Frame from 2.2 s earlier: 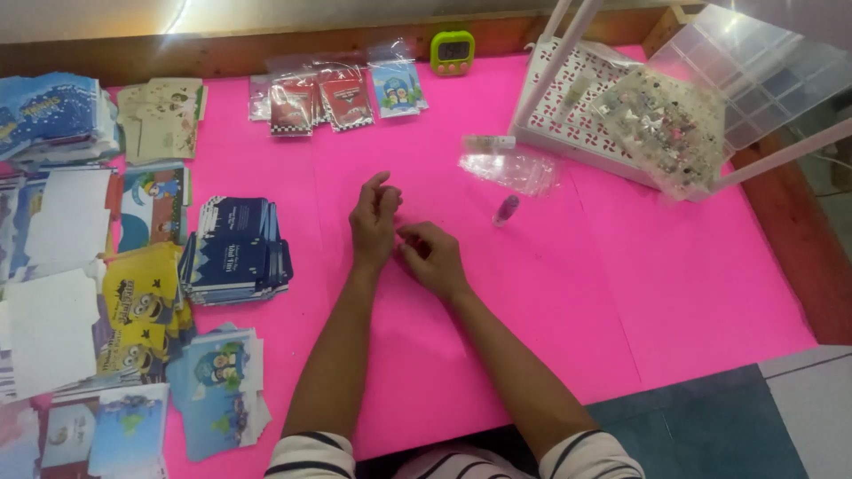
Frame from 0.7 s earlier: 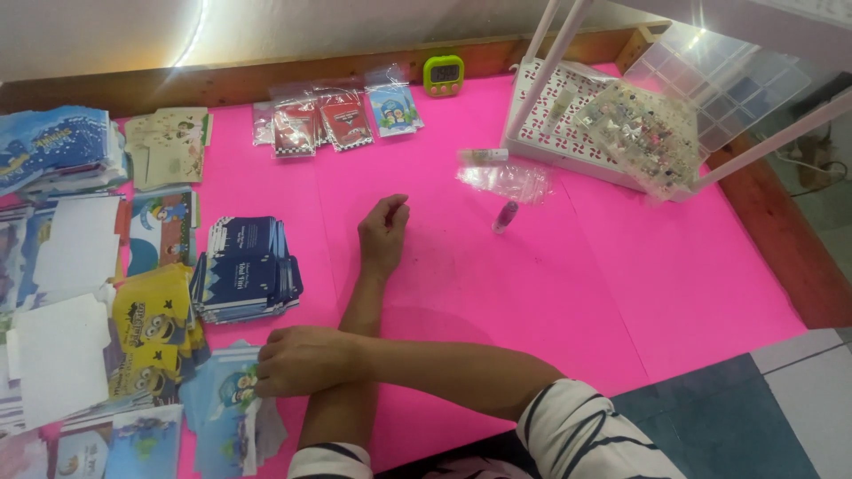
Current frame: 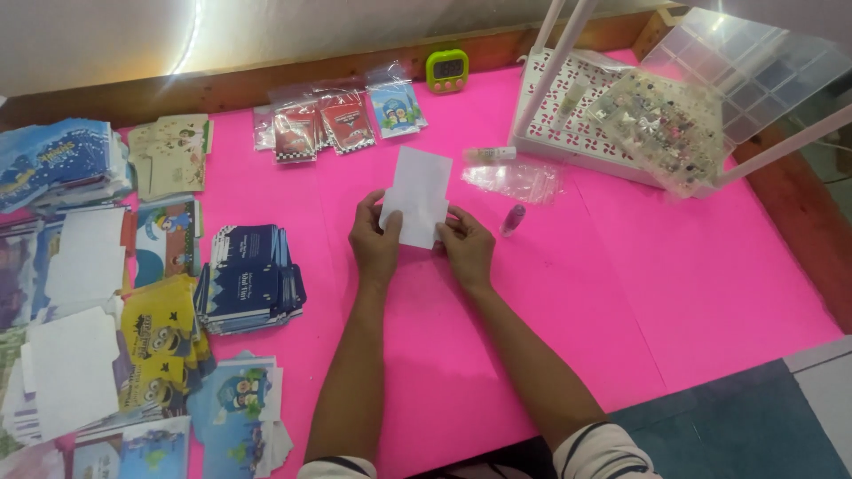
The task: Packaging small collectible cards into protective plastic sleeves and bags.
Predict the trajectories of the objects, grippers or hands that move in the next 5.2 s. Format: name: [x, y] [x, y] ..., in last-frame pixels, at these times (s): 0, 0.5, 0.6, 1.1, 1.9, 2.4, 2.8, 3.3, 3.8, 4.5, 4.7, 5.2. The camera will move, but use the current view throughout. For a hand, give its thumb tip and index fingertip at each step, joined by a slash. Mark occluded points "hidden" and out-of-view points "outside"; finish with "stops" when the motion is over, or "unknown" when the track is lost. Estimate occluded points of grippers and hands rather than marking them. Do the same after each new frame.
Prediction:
light blue cartoon paper envelope: [417, 197] [417, 202] [414, 204] [407, 199] [422, 201] [425, 198] [434, 203] [442, 218] stops
purple glue stick: [513, 220] [513, 220] [513, 220] [513, 220] [513, 220] [501, 209] [484, 218] [487, 212] [486, 213] [476, 217] [474, 223] [471, 232]
left hand: [398, 216]/[383, 194] [393, 221]/[387, 201] [389, 221]/[384, 201] [382, 219]/[392, 212] [407, 221]/[402, 231] [403, 224]/[404, 220] [404, 229]/[408, 221] [417, 232]/[419, 228] [421, 242]/[423, 230] stops
right hand: [440, 226]/[448, 209] [440, 226]/[447, 205] [438, 231]/[440, 206] [434, 237]/[430, 233] [510, 215]/[544, 201] [490, 219]/[505, 205] [488, 230]/[480, 209] [481, 214]/[501, 201] [484, 209]/[495, 199] [471, 216]/[472, 196] [470, 223]/[470, 203] [462, 241]/[468, 220]

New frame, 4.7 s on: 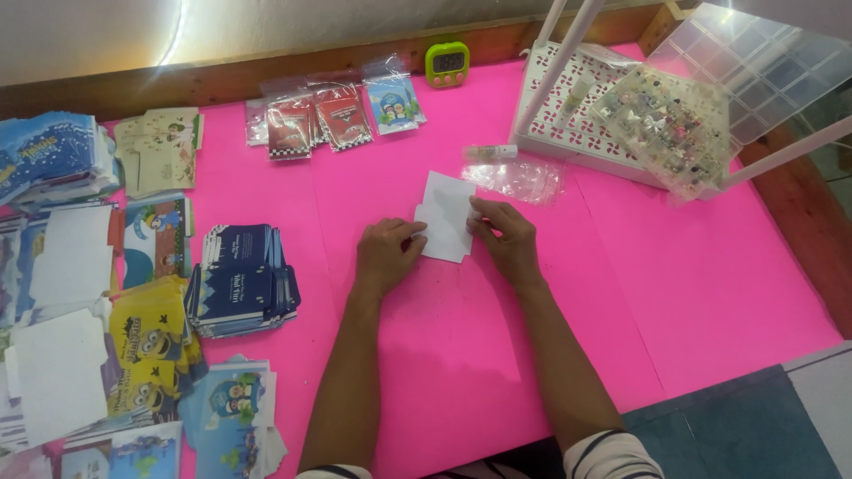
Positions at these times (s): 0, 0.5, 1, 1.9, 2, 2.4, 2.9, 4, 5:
light blue cartoon paper envelope: [445, 217] [444, 216] [444, 215] [449, 209] [447, 211] [447, 212] [445, 216] [440, 205] [424, 201]
purple glue stick: [477, 222] [473, 233] [463, 238] [434, 241] [444, 243] [456, 247] [480, 242] [503, 204] [502, 203]
left hand: [420, 238]/[424, 229] [419, 238]/[424, 228] [406, 236]/[424, 228] [407, 236]/[428, 231] [407, 235]/[428, 231] [407, 235]/[427, 231] [407, 240]/[425, 229] [430, 244]/[421, 217] [401, 219]/[402, 215]
right hand: [472, 222]/[472, 201] [464, 241]/[471, 220] [450, 247]/[458, 223] [437, 248]/[433, 229] [441, 249]/[438, 228] [451, 260]/[445, 235] [480, 252]/[481, 227] [489, 215]/[504, 195] [445, 251]/[445, 226]

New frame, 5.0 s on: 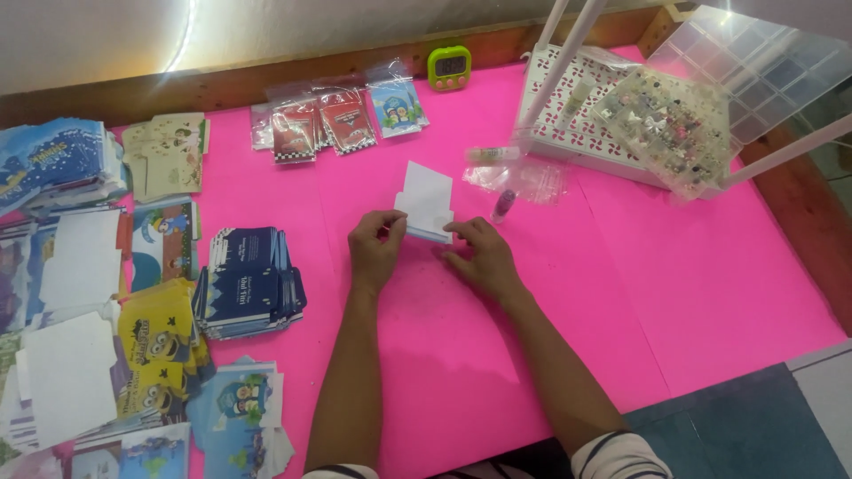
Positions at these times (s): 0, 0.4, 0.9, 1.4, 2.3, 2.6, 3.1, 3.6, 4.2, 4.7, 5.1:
light blue cartoon paper envelope: [426, 204] [426, 214] [419, 227] [432, 225] stops
left hand: [403, 222]/[405, 217] [386, 223]/[402, 221] [379, 220]/[373, 194] [424, 246]/[417, 206] [403, 252]/[426, 222] [364, 238]/[381, 215] [386, 241]/[394, 209] [404, 256]/[403, 211] [413, 258]/[396, 206] [407, 253]/[396, 202] [405, 251]/[407, 213]
right hand: [447, 253]/[447, 228] [453, 246]/[446, 241] [440, 252]/[433, 236] [436, 253]/[437, 249] [443, 251]/[437, 249] [441, 253]/[427, 251] [427, 263]/[423, 254] [423, 264]/[415, 252] [419, 278]/[416, 256] [441, 256]/[443, 242] [431, 264]/[432, 247]

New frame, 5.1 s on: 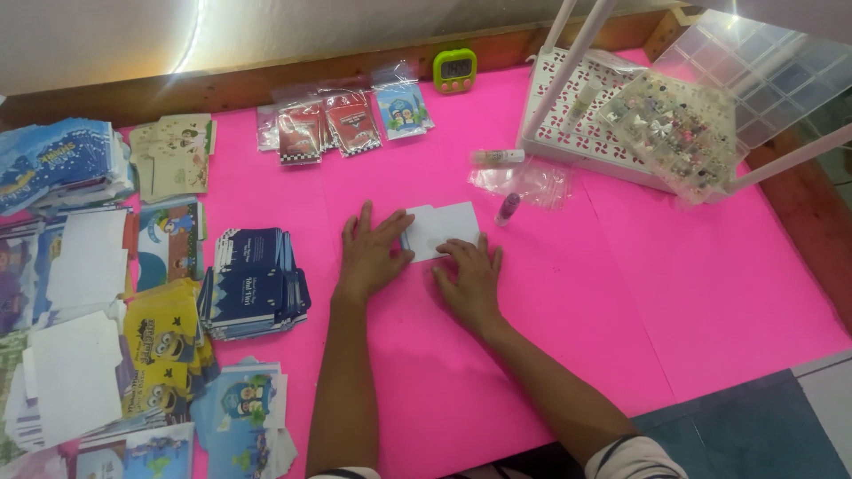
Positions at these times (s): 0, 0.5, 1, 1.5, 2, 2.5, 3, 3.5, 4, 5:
light blue cartoon paper envelope: [439, 230] [435, 229] [423, 233] [421, 232] [418, 232] [420, 227] [423, 228] [424, 229] [425, 231] [412, 240]
left hand: [410, 255]/[412, 217] [410, 255]/[417, 230] [411, 255]/[407, 217] [408, 256]/[400, 205] [408, 245]/[394, 202] [431, 246]/[438, 238] [435, 237]/[436, 227] [428, 234]/[431, 214] [422, 239]/[420, 206] [413, 234]/[420, 212]
right hand: [436, 269]/[437, 251] [435, 263]/[441, 242] [452, 257]/[464, 230] [445, 260]/[434, 240] [428, 268]/[426, 259] [427, 269]/[426, 259] [427, 280]/[425, 263] [428, 284]/[427, 267] [425, 274]/[426, 246] [445, 198]/[479, 160]

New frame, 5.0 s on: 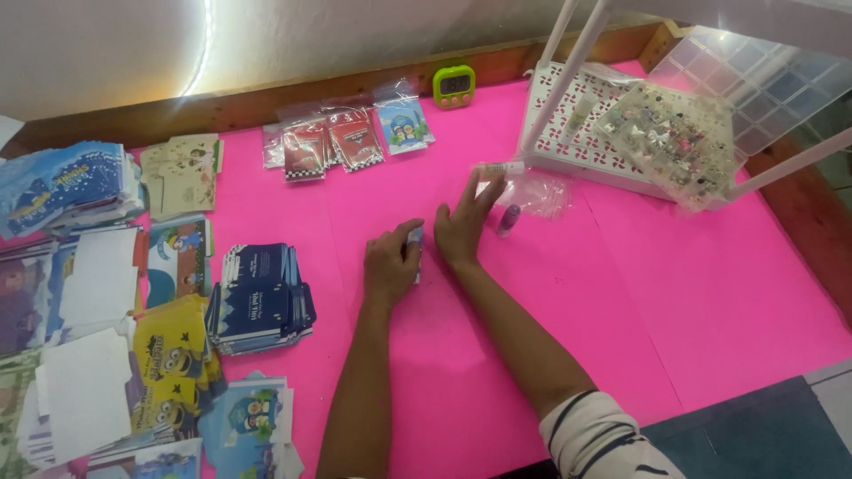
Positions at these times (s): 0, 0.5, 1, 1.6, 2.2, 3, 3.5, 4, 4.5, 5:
light blue cartoon paper envelope: [414, 250] [415, 251] [416, 252] [415, 254] [400, 235] [421, 232] [409, 244] [398, 222] [382, 217] [382, 217]
small clear plastic bag: hidden hidden [496, 191] [471, 189] [430, 221] [430, 230] [425, 249] [432, 256] [427, 277] [425, 276]
left hand: [415, 245]/[422, 223] [416, 246]/[422, 225] [416, 246]/[423, 228] [415, 245]/[424, 231] [392, 223]/[402, 223] [416, 236]/[418, 237] [405, 234]/[406, 239] [380, 230]/[387, 213] [382, 235]/[345, 199] [375, 226]/[344, 199]
right hand: [446, 209]/[478, 170] [444, 197]/[487, 165] [442, 200]/[496, 177] [433, 222]/[459, 188] [418, 236]/[421, 208] [399, 286]/[399, 279] [432, 239]/[430, 233] [437, 247]/[436, 225] [432, 255]/[424, 243] [422, 252]/[427, 242]

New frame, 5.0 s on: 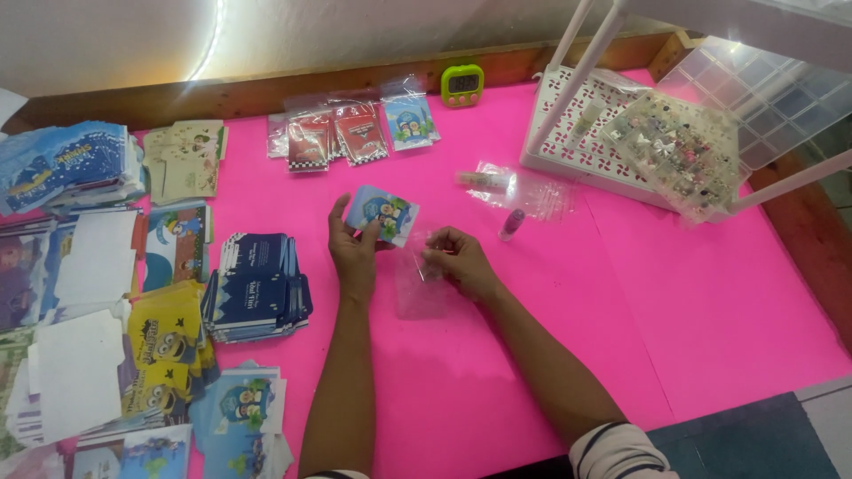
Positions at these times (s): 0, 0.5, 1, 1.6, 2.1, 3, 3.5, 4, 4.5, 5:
light blue cartoon paper envelope: [382, 216] [410, 229] [411, 231] [390, 215] [396, 219] [401, 237] [419, 255] [429, 249] [414, 253] [417, 246]
small clear plastic bag: [422, 277] [434, 273] [427, 273] [432, 284] [430, 287] [435, 282] [435, 276] [435, 265] [414, 269] [421, 264]
left hand: [375, 225]/[344, 196] [419, 238]/[413, 228] [424, 246]/[418, 240] [379, 226]/[359, 197] [384, 227]/[364, 196] [383, 230]/[377, 203] [397, 230]/[407, 223] [414, 241]/[407, 220] [398, 227]/[395, 223] [400, 230]/[394, 214]
right hand: [420, 253]/[425, 243] [437, 238]/[448, 231] [420, 248]/[430, 225] [428, 245]/[428, 222] [420, 245]/[423, 230] [427, 243]/[427, 234] [425, 244]/[428, 228] [436, 230]/[441, 214] [427, 247]/[426, 227] [428, 249]/[424, 230]

